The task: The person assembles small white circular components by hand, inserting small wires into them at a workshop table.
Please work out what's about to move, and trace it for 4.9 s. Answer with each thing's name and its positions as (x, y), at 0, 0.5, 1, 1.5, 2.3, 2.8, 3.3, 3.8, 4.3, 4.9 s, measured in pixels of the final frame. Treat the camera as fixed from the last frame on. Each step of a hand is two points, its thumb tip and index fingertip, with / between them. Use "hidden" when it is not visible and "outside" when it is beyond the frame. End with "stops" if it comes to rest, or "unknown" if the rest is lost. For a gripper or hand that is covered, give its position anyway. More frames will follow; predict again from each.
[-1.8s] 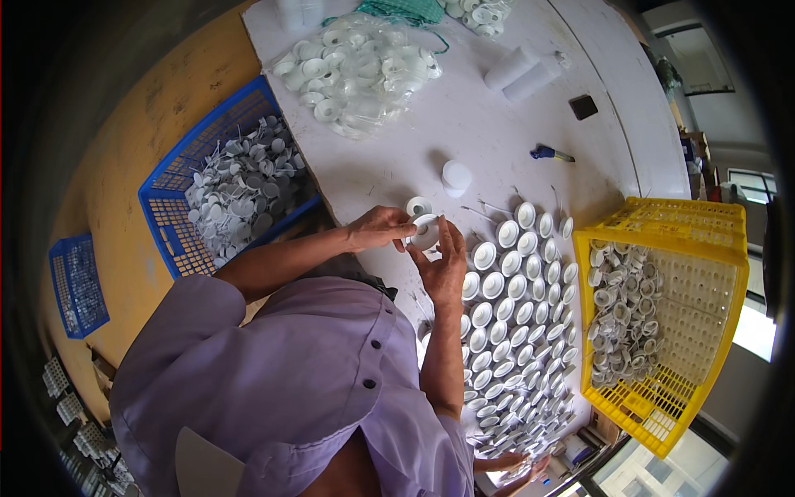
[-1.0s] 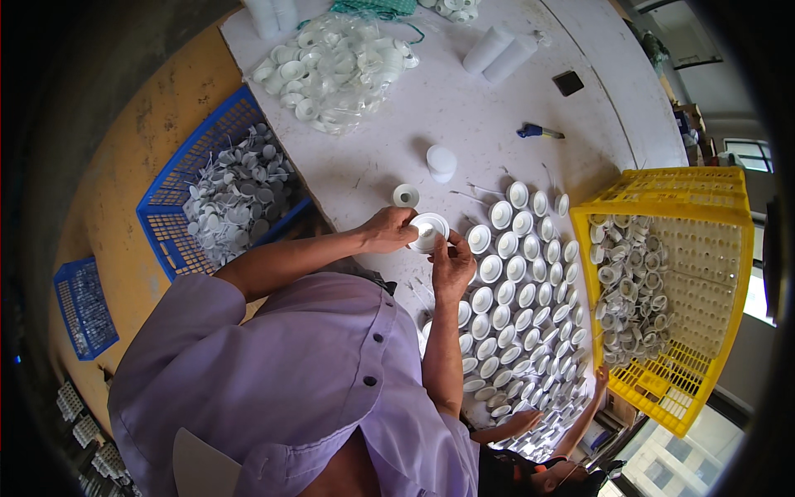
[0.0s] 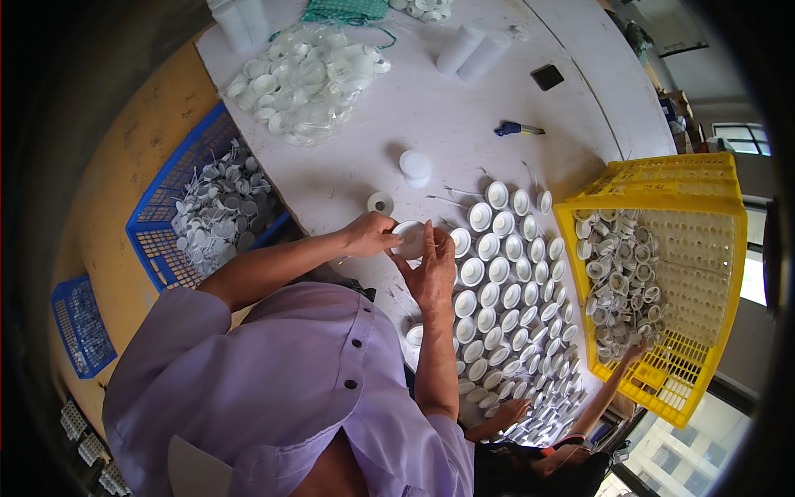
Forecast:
white round lamp housing with wire: (410, 240) (525, 198) (528, 177) stops
white round lamp housing with wire: hidden hidden hidden (584, 247) (587, 256) (499, 232) (449, 205) (417, 221) (407, 227) (364, 224)
left hand: (401, 242)/(397, 241) (416, 203)/(417, 190) (391, 219)/(397, 218) (390, 228)/(395, 228) (446, 265)/(447, 262) (489, 260)/(496, 234) (432, 225)/(449, 195) (401, 230)/(419, 213) (395, 236)/(413, 218) (359, 240)/(376, 216)
right hand: (396, 259)/(431, 220) (505, 208)/(534, 196) (513, 184)/(533, 182) (579, 242)/(581, 250) (592, 281)/(590, 272) (490, 255)/(484, 243) (430, 263)/(486, 224) (401, 239)/(441, 213) (390, 246)/(429, 221) (354, 245)/(384, 209)

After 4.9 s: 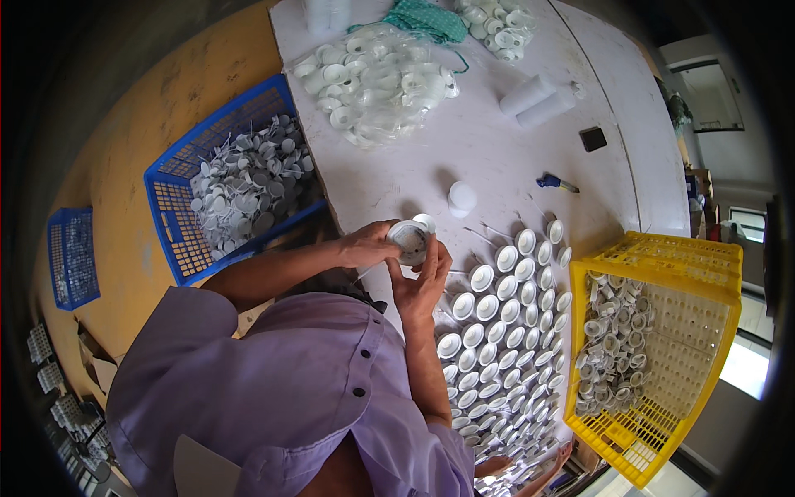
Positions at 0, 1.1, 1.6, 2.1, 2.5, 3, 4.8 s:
white round lamp housing with wire: (409, 242) (408, 236) (438, 261) (443, 270) (442, 271) (443, 273) (546, 227)
white reflector cone: (424, 222) (430, 247) (440, 261) (444, 270) (443, 271) (444, 274) hidden
left hand: (399, 255)/(420, 236) (401, 249)/(405, 240) (428, 270)/(434, 257) (433, 276)/(435, 267) (432, 275)/(439, 270) (434, 276)/(436, 275) (480, 233)/(486, 215)
right hand: (394, 259)/(436, 234) (416, 262)/(445, 234) (423, 276)/(463, 251) (451, 277)/(456, 272) (450, 279)/(458, 275) (454, 281)/(460, 280) (531, 226)/(556, 224)

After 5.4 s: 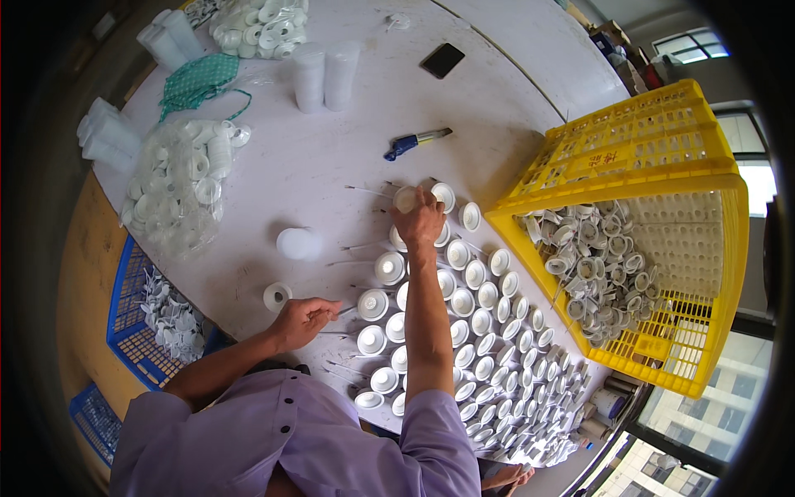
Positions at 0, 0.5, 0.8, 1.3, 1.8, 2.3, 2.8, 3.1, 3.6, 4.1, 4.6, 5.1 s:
white round lamp housing with wire: hidden hidden (535, 231) (537, 237) (547, 249) (459, 324) (299, 359) (253, 329) (257, 315) (257, 319) stops
white reflector cone: (277, 297) (277, 297) (277, 297) (277, 297) (277, 297) (277, 297) (277, 297) (277, 297) (286, 291) (283, 296) (248, 341) (260, 360)
left hand: (328, 317)/(335, 313) (318, 325)/(325, 320) (322, 328)/(328, 322) (294, 341)/(299, 335) (305, 335)/(309, 331) (392, 335)/(402, 302) (288, 363)/(300, 357) (247, 341)/(257, 333) (252, 334)/(251, 320) (253, 336)/(253, 318) (259, 340)/(260, 324) (254, 339)/(258, 325)
right hand: (400, 210)/(424, 191) (529, 237)/(544, 230) (542, 248)/(548, 244) (524, 233)/(542, 240) (535, 244)/(552, 256) (438, 332)/(487, 306) (302, 371)/(290, 340) (299, 318)/(302, 284) (291, 299)/(297, 271) (290, 306)/(298, 279) (266, 347)/(260, 316) (279, 368)/(268, 336)

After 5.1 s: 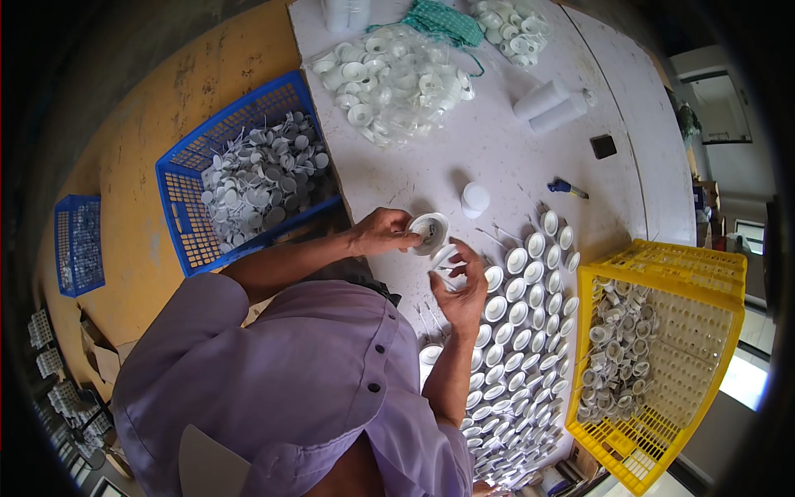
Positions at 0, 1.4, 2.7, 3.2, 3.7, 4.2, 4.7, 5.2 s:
white round lamp housing with wire: (427, 234) (436, 241) (447, 257) (451, 257) (523, 249) (523, 222) (531, 221) (531, 221)
white reflector cone: (445, 257) (436, 241) (447, 257) (451, 257) hidden hidden hidden hidden
left hand: (418, 242)/(418, 234) (432, 241)/(434, 237) (435, 259)/(441, 257) (435, 257)/(437, 258) (470, 208)/(466, 209) (429, 242)/(434, 242) (429, 268)/(432, 268) (431, 270)/(431, 269)
right hand: (431, 277)/(455, 244) (429, 262)/(455, 228) (458, 260)/(461, 260) (458, 273)/(483, 260) (500, 250)/(535, 242) (509, 223)/(534, 223) (541, 246)/(556, 249) (590, 328)/(601, 341)

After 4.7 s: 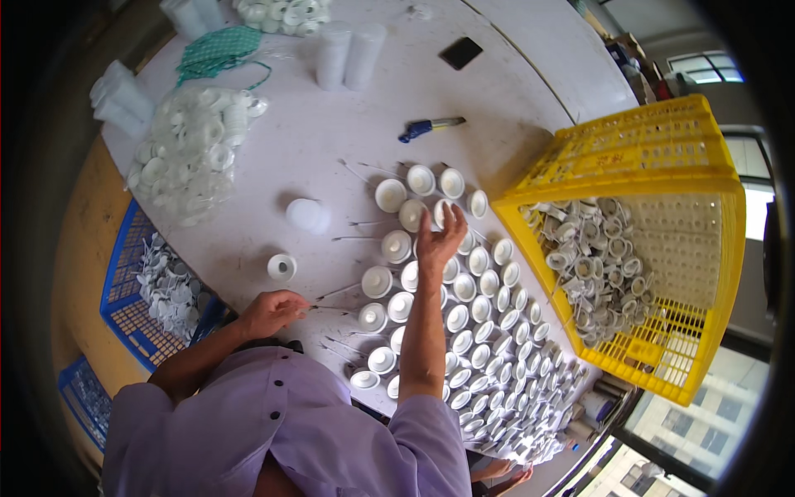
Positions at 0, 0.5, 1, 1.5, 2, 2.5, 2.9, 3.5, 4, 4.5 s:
white round lamp housing with wire: hidden (558, 260) (551, 278) (440, 333) (333, 353) (298, 336) (275, 343) (255, 314) (242, 305) (248, 295)
white reflector cone: (282, 267) (282, 267) (282, 267) (282, 267) (282, 267) (282, 267) (282, 267) (282, 267) (298, 259) (287, 274)
left hand: (298, 313)/(305, 309) (302, 313)/(307, 309) (310, 312)/(314, 307) (387, 342)/(405, 307) (320, 365)/(333, 345) (295, 328)/(310, 322) (275, 341)/(287, 336) (257, 321)/(267, 319) (244, 314)/(251, 310) (248, 302)/(256, 298)
right hand: (424, 213)/(445, 206) (548, 257)/(569, 265) (541, 272)/(565, 275) (422, 341)/(471, 310) (340, 365)/(370, 327) (308, 348)/(307, 326) (290, 353)/(285, 328) (276, 337)/(284, 293) (295, 270)/(312, 242) (284, 286)/(306, 262)

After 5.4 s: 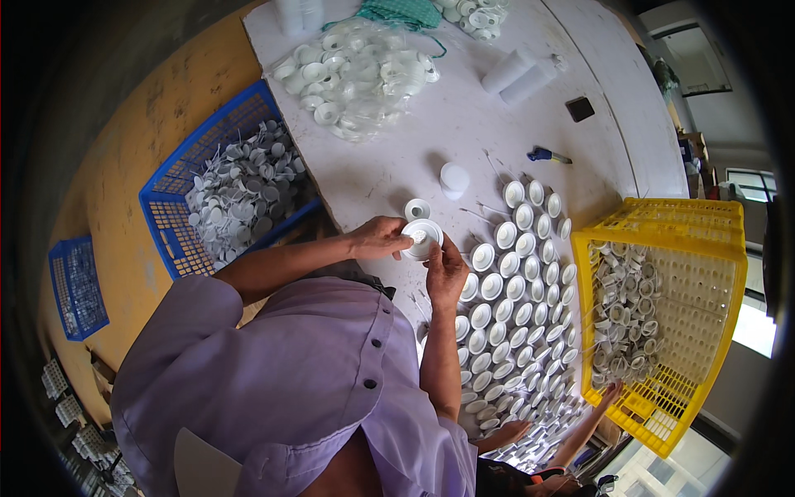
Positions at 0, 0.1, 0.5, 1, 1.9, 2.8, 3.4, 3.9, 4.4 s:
white round lamp housing with wire: (421, 240) (422, 241) (427, 248) (432, 252) (498, 214) stops
white round lamp housing with wire: hidden hidden hidden hidden hidden hidden (589, 257) (523, 294) (483, 285)
white reflector cone: (421, 239) (422, 240) (427, 248) (432, 252) hidden hidden hidden hidden hidden
left hand: (412, 243)/(413, 240) (412, 244)/(413, 240) (416, 250)/(414, 247) (422, 255)/(417, 256) (411, 212)/(415, 204) (409, 238)/(413, 236) (420, 243)/(424, 241) (501, 296)/(528, 268) (463, 314)/(472, 293)
right hand: (433, 245)/(439, 233) (433, 245)/(437, 234) (435, 252)/(438, 242) (432, 261)/(454, 247) (483, 211)/(510, 212) (583, 250)/(588, 259) (589, 263)/(585, 264) (533, 299)/(537, 287) (500, 284)/(500, 271)

